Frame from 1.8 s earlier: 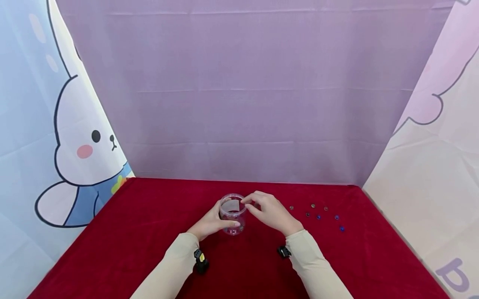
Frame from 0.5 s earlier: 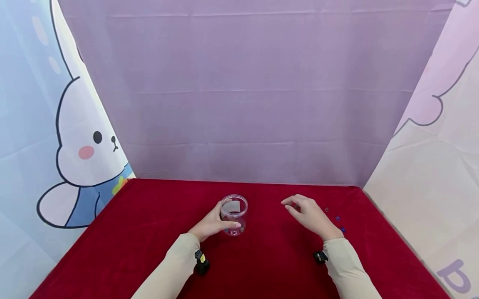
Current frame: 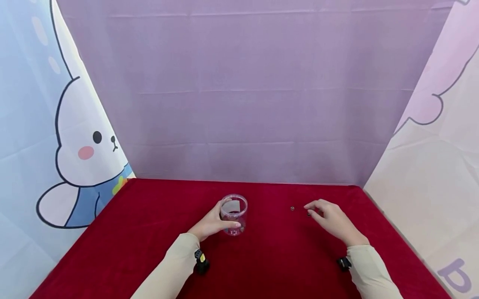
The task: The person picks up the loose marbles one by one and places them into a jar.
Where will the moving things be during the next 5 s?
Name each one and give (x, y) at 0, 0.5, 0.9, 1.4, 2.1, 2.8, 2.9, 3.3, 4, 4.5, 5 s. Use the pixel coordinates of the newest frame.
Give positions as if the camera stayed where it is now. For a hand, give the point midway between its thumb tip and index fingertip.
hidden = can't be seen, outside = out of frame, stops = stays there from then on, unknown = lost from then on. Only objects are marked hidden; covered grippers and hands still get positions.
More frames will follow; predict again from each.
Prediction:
blue glass marble: hidden hidden hidden hidden (343, 229) (344, 229) (343, 229) (341, 227) (336, 222) (328, 217) (317, 213)
right hand: (306, 212) (324, 219) (336, 223) (341, 228) (341, 230) (341, 232) (340, 231) (338, 228) (334, 224) (326, 220) (315, 216)

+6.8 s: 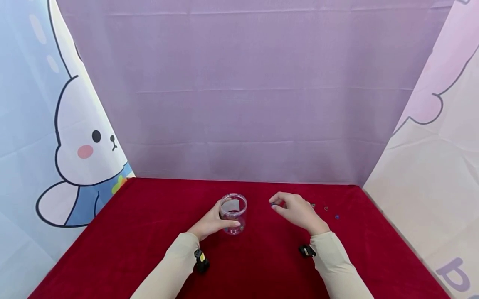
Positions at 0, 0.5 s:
blue glass marble: (273, 204) (263, 203)
right hand: (270, 207) (259, 206)

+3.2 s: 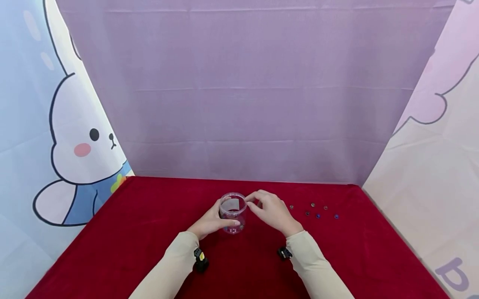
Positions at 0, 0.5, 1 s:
right hand: (245, 204) (259, 205) (272, 201)

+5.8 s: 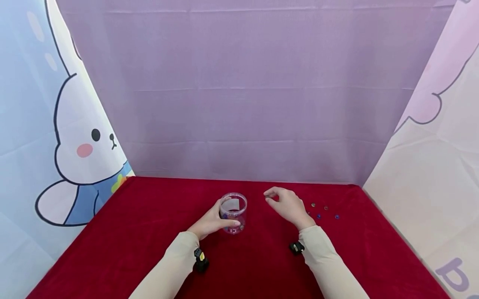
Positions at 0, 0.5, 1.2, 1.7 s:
dark clear glass marble: (266, 196) (257, 197) (243, 202) (239, 204)
right hand: (264, 199) (254, 199) (240, 203) (235, 206)

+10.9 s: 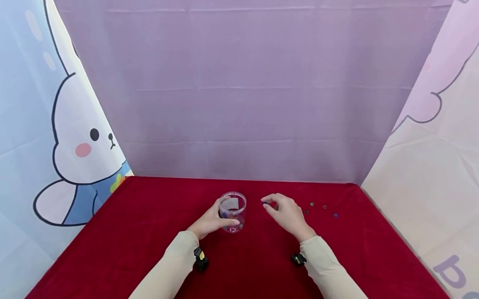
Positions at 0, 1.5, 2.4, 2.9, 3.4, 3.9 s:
blue glass marble: (265, 203) (237, 206) hidden hidden hidden hidden
right hand: (262, 205) (233, 207) (239, 205) (250, 205) (263, 206) (275, 205)

